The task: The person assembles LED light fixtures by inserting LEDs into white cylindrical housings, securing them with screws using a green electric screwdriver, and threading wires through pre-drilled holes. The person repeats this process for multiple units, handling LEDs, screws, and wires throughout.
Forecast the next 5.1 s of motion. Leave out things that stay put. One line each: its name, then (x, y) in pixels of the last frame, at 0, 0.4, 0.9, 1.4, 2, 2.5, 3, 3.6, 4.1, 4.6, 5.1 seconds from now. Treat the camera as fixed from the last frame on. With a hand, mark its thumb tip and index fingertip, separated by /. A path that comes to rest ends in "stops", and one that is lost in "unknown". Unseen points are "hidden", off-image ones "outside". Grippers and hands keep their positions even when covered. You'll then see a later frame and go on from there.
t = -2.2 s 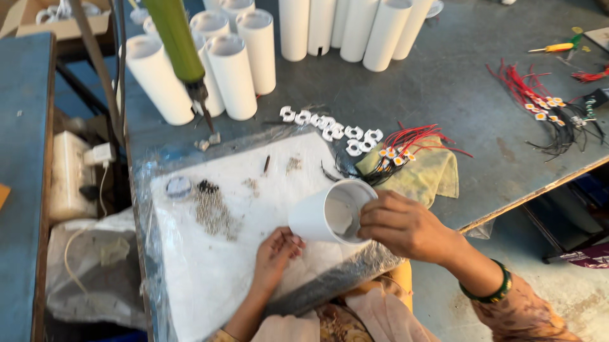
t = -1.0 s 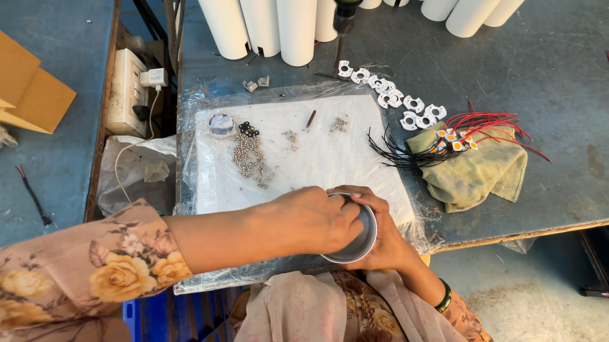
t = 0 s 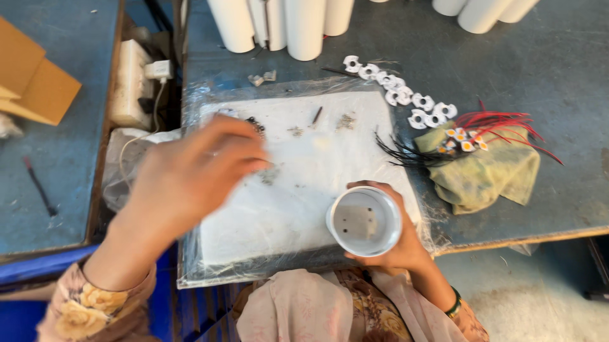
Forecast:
white cylindrical housing: (362, 221) (366, 199) (347, 192) (341, 189) (327, 201) (338, 203) (327, 198) (330, 211) (355, 212) (356, 214) (350, 207)
pale scrap of masking tape: (319, 144) (133, 170) (132, 154) (129, 153) (138, 156) hidden hidden hidden hidden hidden hidden
left hand: (257, 168)/(248, 154) (113, 171)/(107, 172) (135, 149)/(129, 152) (136, 148)/(139, 150) (151, 153)/(149, 163) (163, 158)/(163, 159) (174, 156)/(182, 152) (167, 154)/(166, 151) (246, 250)/(234, 230) (259, 251)/(251, 234) (237, 243)/(232, 226)
right hand: (351, 255)/(373, 184) (356, 234)/(381, 161) (335, 211)/(364, 141) (328, 202)/(356, 133) (314, 237)/(338, 163) (322, 240)/(338, 175) (306, 218)/(320, 167) (321, 233)/(339, 186) (351, 258)/(378, 209) (357, 262)/(382, 215) (341, 253)/(365, 210)

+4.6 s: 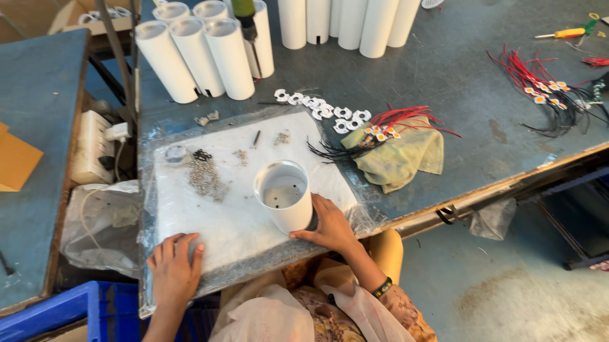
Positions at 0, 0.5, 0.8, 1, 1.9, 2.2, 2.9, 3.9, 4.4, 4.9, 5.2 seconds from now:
white cylindrical housing: (284, 196) (285, 194) (289, 196) (290, 198) (304, 206) (295, 201) (264, 185) (266, 194) (256, 192) (238, 176) (237, 176)
left hand: (202, 245)/(194, 232) (182, 243)/(177, 229) (173, 236)/(167, 222) (174, 230)/(167, 217) (174, 210)/(169, 196) (252, 203)/(220, 134) (255, 175)/(220, 119) (252, 182)/(219, 128) (253, 183)/(216, 127) (248, 181)/(208, 127) (248, 180)/(207, 127)
right hand: (292, 237)/(307, 193) (276, 232)/(293, 193) (268, 226)/(283, 187) (265, 224)/(277, 191) (282, 234)/(303, 199) (273, 225)/(298, 182) (255, 200)/(264, 168) (262, 207)/(272, 170) (257, 203)/(260, 167) (365, 116)/(367, 110) (383, 112)/(385, 112)

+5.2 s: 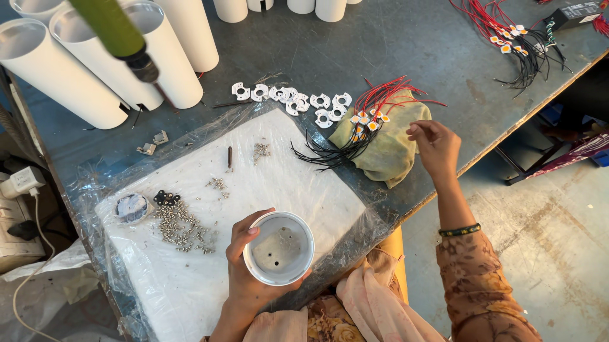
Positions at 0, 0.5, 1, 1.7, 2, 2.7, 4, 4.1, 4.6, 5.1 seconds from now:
white cylindrical housing: (279, 248) (281, 244) (283, 245) (290, 194) stops
LED chip with red and black wires: (384, 118) (393, 122) (457, 143) (378, 262) (286, 289) (181, 291) (126, 263) stops
left hand: (310, 265)/(254, 230) (317, 271)/(262, 230) (321, 266)/(269, 225) (247, 240)/(225, 201) (170, 328)/(216, 272) (162, 320)/(153, 305) (118, 270)/(113, 268) stops
right hand: (411, 123)/(411, 121) (386, 127)/(389, 125) (433, 161)/(427, 150) (390, 269)/(387, 263) (307, 282)/(295, 276) (205, 286)/(198, 279) (97, 209)/(93, 204) (96, 208)/(92, 202) (87, 211)/(81, 207) (86, 212)/(79, 208)

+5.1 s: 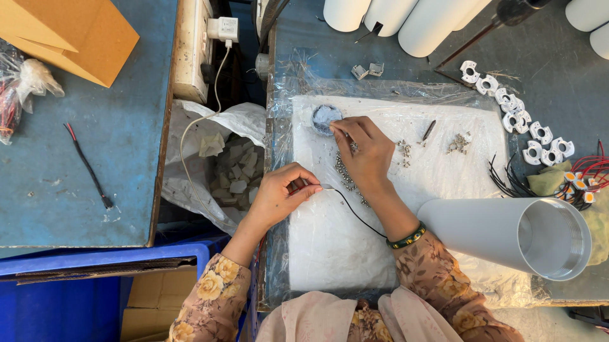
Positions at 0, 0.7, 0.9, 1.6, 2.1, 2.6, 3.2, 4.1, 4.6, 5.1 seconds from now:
LED chip with red and black wires: (327, 187) (328, 189) (328, 189) (327, 187) (326, 189) (326, 192) (326, 190) (325, 191) (325, 191) (347, 219)
thin paste applicator strip: (327, 124) (326, 125) (329, 124) hidden hidden (332, 127) (333, 131) (333, 139) (344, 128) (379, 206)
left hand: (319, 190)/(314, 184) (318, 190)/(314, 185) (319, 190)/(314, 186) (320, 190)/(314, 185) (318, 191)/(313, 187) (317, 193)/(312, 189) (317, 192)/(313, 188) (317, 194)/(313, 190) (316, 194)/(312, 189) (336, 222)/(330, 216)
right hand: (335, 128)/(335, 123) (333, 129)/(332, 122) (335, 126)/(336, 120) (330, 123)/(326, 119) (327, 133)/(324, 134) (341, 131)/(342, 125) (350, 128)/(349, 123) (353, 137)/(349, 136) (355, 136)/(356, 131) (399, 209)/(403, 205)

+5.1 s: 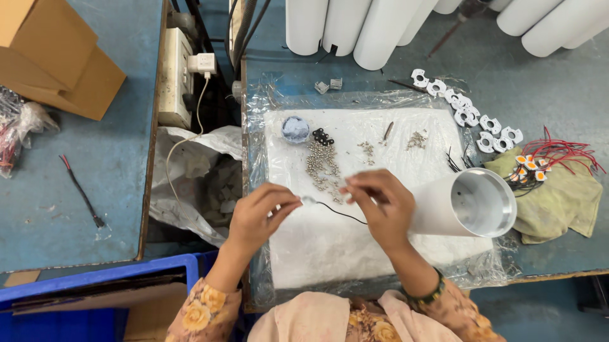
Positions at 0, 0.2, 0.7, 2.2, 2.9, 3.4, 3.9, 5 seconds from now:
LED chip with red and black wires: (308, 200) (337, 233) (393, 269) (396, 288) (391, 290) (391, 289) (338, 280) (368, 267)
thin paste applicator strip: (335, 186) (359, 229) (398, 268) (421, 286) (413, 279) (433, 286) (331, 185) hidden
left hand: (299, 204)/(293, 198) (328, 237)/(319, 232) (382, 271)/(377, 267) (389, 285)/(379, 280) (381, 287)/(373, 281) (381, 286)/(373, 281) (324, 277)/(316, 273) (358, 267)/(354, 261)
right hand: (353, 187)/(355, 182) (384, 233)/(386, 230) (424, 270)/(426, 268) (446, 286)/(455, 292) (451, 282)/(444, 281) (466, 284)/(469, 289) (351, 192)/(351, 189) (409, 291)/(400, 274)

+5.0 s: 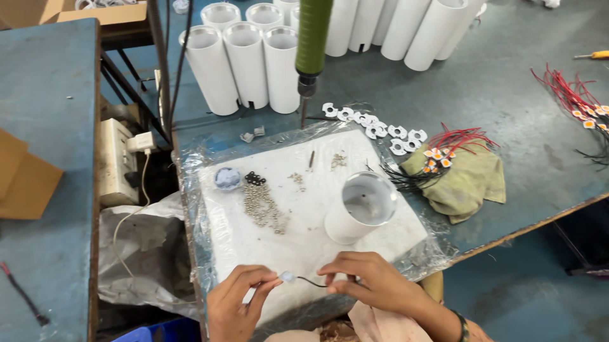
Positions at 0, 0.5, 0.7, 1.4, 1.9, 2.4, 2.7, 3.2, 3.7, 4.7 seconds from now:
LED chip with red and black wires: (287, 276) (393, 265) (409, 254) (428, 233) (401, 147) (427, 155) (437, 142) (431, 122) (412, 145) (410, 147)
left hand: (277, 279)/(269, 274) (376, 280)/(373, 272) (396, 278)/(397, 270) (395, 245)/(396, 235) (389, 181)/(387, 177) (398, 164)/(399, 159) (396, 165)/(395, 156) (418, 159)/(421, 150) (398, 158)/(405, 149) (395, 162)/(402, 150)
right hand: (330, 289)/(321, 275) (436, 257)/(428, 265) (436, 251)/(427, 261) (494, 223)/(491, 219) (417, 145)/(413, 140) (437, 174)/(438, 173) (474, 167)/(471, 163) (483, 166)/(470, 165) (448, 166)/(451, 157) (446, 167)/(450, 158)

